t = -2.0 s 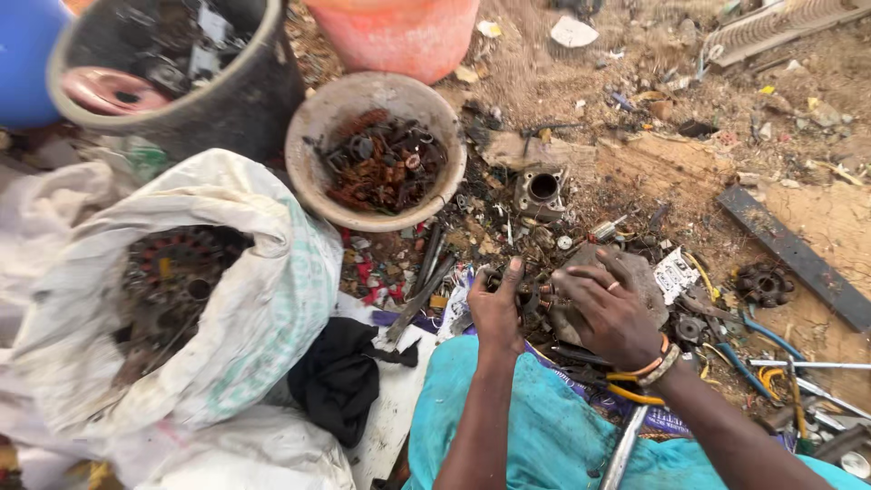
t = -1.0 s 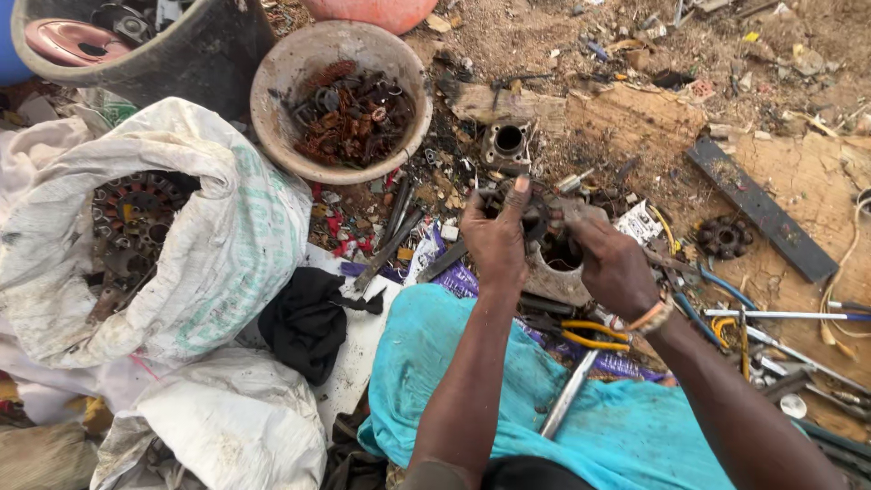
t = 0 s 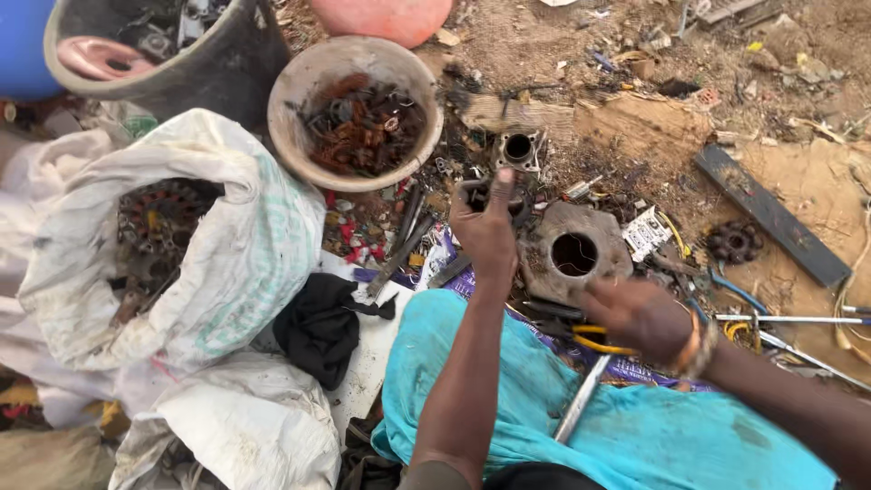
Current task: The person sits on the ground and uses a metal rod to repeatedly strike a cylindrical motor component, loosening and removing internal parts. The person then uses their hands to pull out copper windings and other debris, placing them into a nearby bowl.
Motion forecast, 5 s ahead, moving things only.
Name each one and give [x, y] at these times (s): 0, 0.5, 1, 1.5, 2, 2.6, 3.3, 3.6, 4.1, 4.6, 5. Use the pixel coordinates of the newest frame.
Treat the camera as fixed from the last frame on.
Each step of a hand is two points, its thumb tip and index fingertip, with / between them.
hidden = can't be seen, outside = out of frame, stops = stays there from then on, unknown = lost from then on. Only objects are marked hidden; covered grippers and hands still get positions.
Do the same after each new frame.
dark round motor stator: [490, 203] [538, 238] [539, 235] [546, 248] [537, 249] [527, 253] [554, 252] [549, 257] [556, 269] [522, 248] [562, 271]
thin copper wire strand: [580, 253] hidden hidden hidden hidden hidden [612, 298] [608, 299] [614, 295] [623, 305] [626, 294]
left hand: [500, 171]/[491, 182] [541, 205]/[532, 221] [547, 212]/[532, 218] [572, 237]/[542, 241] [553, 231]/[531, 232] [539, 221]/[527, 221] [569, 240]/[558, 244] [567, 238]/[554, 246] [559, 247]/[552, 251] [525, 230]/[517, 238] [558, 248]/[554, 252]
right hand: [607, 291]/[585, 274] [614, 260]/[598, 237] [615, 286]/[587, 255] [641, 287]/[613, 272] [628, 302]/[610, 291] [654, 260]/[641, 226] [629, 260]/[609, 240] [634, 284]/[603, 256] [645, 279]/[635, 264] [636, 325]/[608, 310] [681, 284]/[646, 265]

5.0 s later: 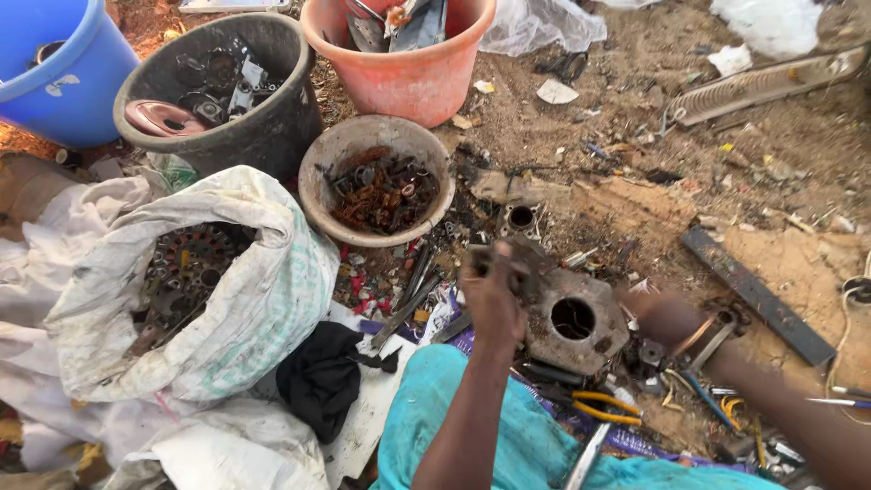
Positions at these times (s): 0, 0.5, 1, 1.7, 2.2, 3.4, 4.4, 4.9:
dark round motor stator: [504, 272] [522, 287] [508, 285] [522, 286] [517, 290] [533, 321] [485, 298] [537, 330]
thin copper wire strand: [576, 314] [579, 317] hidden hidden [578, 339] hidden [575, 337] hidden
left hand: [499, 248]/[498, 257] [527, 257]/[523, 268] [517, 266]/[509, 269] [524, 265]/[517, 273] [522, 261]/[512, 275] [554, 307]/[535, 308] [496, 283]/[485, 285] [555, 309]/[536, 309]
right hand: [625, 305]/[593, 287] [660, 300]/[645, 287] [739, 251]/[724, 242] [605, 334]/[581, 317] [622, 326]/[604, 300] [620, 348]/[591, 336] [649, 387]/[614, 367] [611, 360]/[585, 326]

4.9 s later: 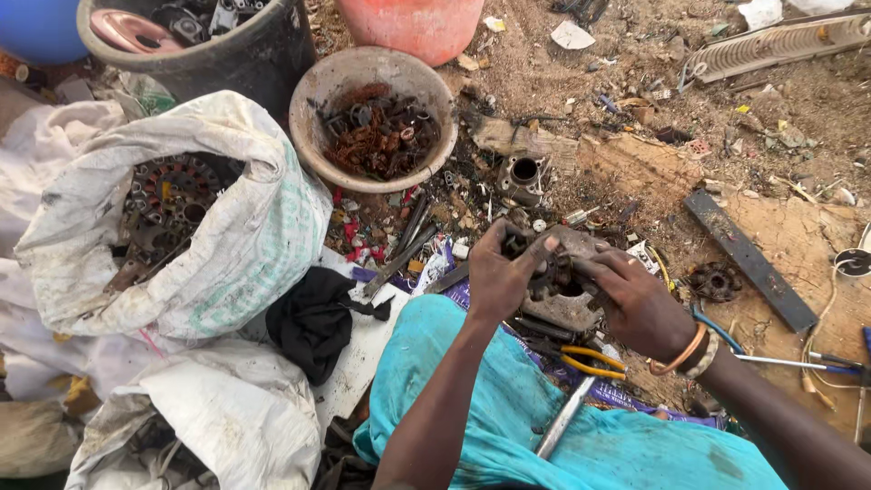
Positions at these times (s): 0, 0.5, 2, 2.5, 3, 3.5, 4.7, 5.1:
dark round motor stator: [532, 261] [522, 244] [503, 228] [491, 224] [490, 237] [501, 249] [508, 254] [507, 265]
left hand: [553, 240]/[533, 241] [547, 227]/[524, 233] [523, 207]/[504, 214] [514, 208]/[505, 217] [515, 227]/[487, 238] [527, 233]/[503, 239] stops
right hand: [603, 297]/[580, 262] [634, 264]/[608, 252] [598, 275]/[581, 265] [599, 277]/[602, 273] [677, 219]/[662, 201] [581, 291]/[551, 264] [571, 295]/[561, 270] [568, 287]/[575, 289]

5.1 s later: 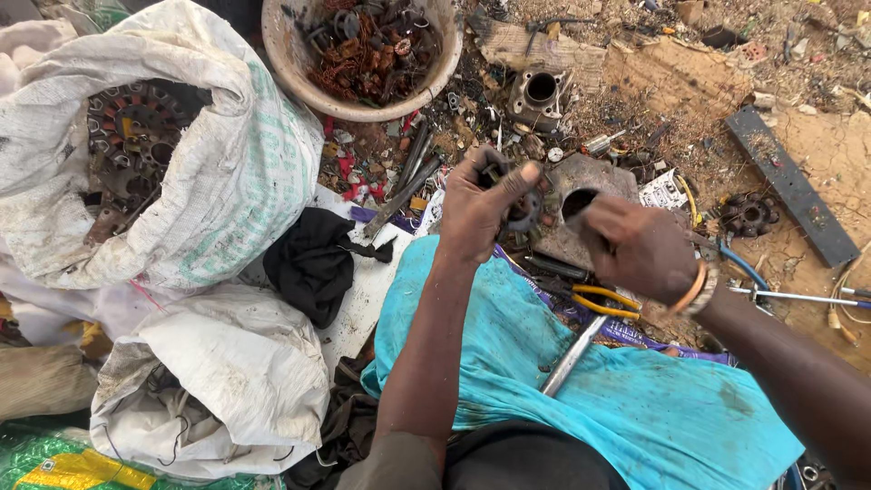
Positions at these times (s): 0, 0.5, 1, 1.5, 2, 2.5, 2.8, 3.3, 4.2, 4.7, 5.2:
dark round motor stator: [513, 204] [513, 201] [495, 187] [503, 178] [519, 182] [524, 178] [507, 174] [512, 195] [522, 192] [503, 185] [509, 177]
left hand: [531, 165]/[513, 176] [536, 178]/[516, 182] [525, 161]/[506, 174] [529, 165]/[505, 180] [548, 162]/[527, 169] [555, 169]/[520, 175] [537, 160]/[515, 171] [538, 167]/[514, 174] [540, 169]/[513, 178] [535, 159]/[507, 173] [535, 160]/[511, 169]
right hand: [582, 229]/[590, 230] [593, 243]/[573, 219] [604, 246]/[569, 222] [616, 272]/[577, 259] [616, 222]/[591, 183] [592, 239]/[578, 229] [606, 242]/[585, 218] [632, 245]/[616, 221] [585, 235]/[584, 234] [620, 208]/[602, 195] [588, 281]/[566, 280]

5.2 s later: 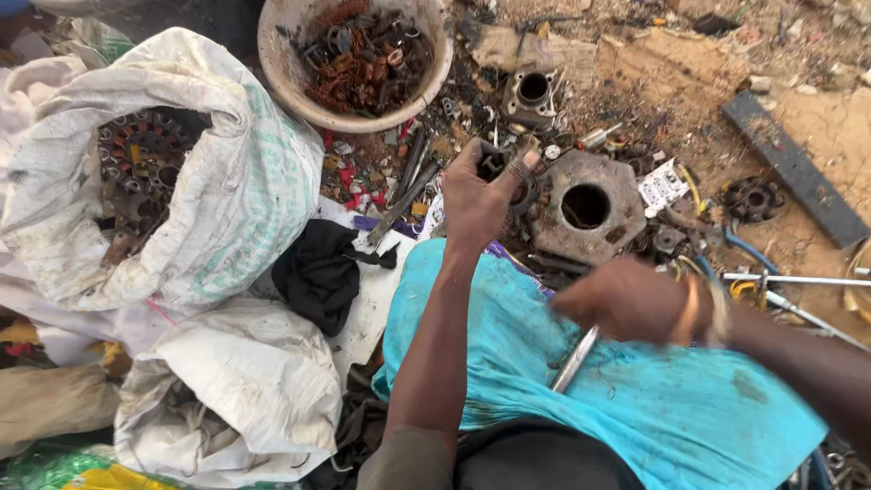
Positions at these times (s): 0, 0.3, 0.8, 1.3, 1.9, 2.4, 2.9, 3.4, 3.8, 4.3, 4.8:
dark round motor stator: [506, 178] [519, 194] [536, 202] [527, 202] [525, 189] [522, 203] [507, 190] [527, 211] [541, 217] [500, 199] [500, 184]
left hand: [532, 160]/[509, 170] [548, 176]/[533, 178] [562, 185]/[532, 193] [527, 157]/[527, 173] [552, 174]/[522, 180] [528, 171]/[514, 190] [527, 159]/[509, 169] [549, 190]/[526, 202] [565, 205]/[529, 211] [531, 179]/[508, 189] [521, 170]/[493, 183]
right hand: [593, 277]/[571, 277] [631, 210]/[626, 182] [611, 242]/[590, 224] [579, 257]/[563, 235] [599, 249]/[581, 234] [612, 258]/[588, 230] [636, 240]/[636, 225] [680, 212]/[645, 176] [613, 259]/[598, 242] [607, 243]/[589, 232] [604, 315]/[584, 304]

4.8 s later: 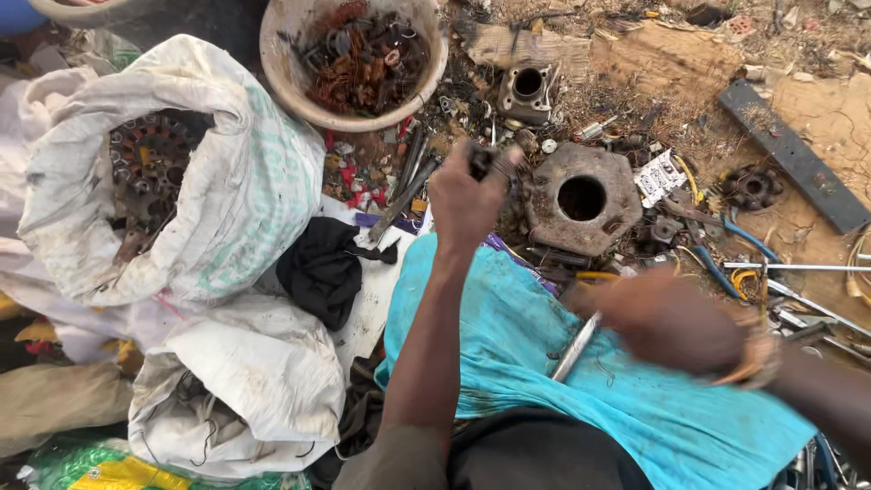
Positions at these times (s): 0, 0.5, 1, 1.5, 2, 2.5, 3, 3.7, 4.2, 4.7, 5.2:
dark round motor stator: [495, 174] [524, 197] [512, 188] [500, 192] [496, 177] [517, 196] [516, 190] [481, 181] [482, 183] [504, 191] [495, 184]
thin copper wire strand: hidden hidden [571, 192] [582, 203] [584, 211] [573, 195] [570, 190] [577, 192] [582, 193] hidden hidden
left hand: [515, 160]/[490, 174] [544, 176]/[525, 185] [537, 170]/[516, 180] [531, 165]/[510, 178] [519, 161]/[497, 176] [543, 175]/[525, 182] [533, 168]/[511, 179] [504, 159]/[479, 177] [507, 158]/[482, 178] [528, 167]/[507, 181] [523, 164]/[500, 176]
right hand: [600, 300]/[581, 289] [578, 253]/[567, 244] [596, 238]/[596, 249] [634, 220]/[611, 207] [596, 316]/[578, 297] [572, 259]/[557, 233] [590, 251]/[578, 232] [584, 288]/[571, 283] [614, 216]/[612, 188] [583, 235]/[564, 214] [590, 270]/[565, 247]

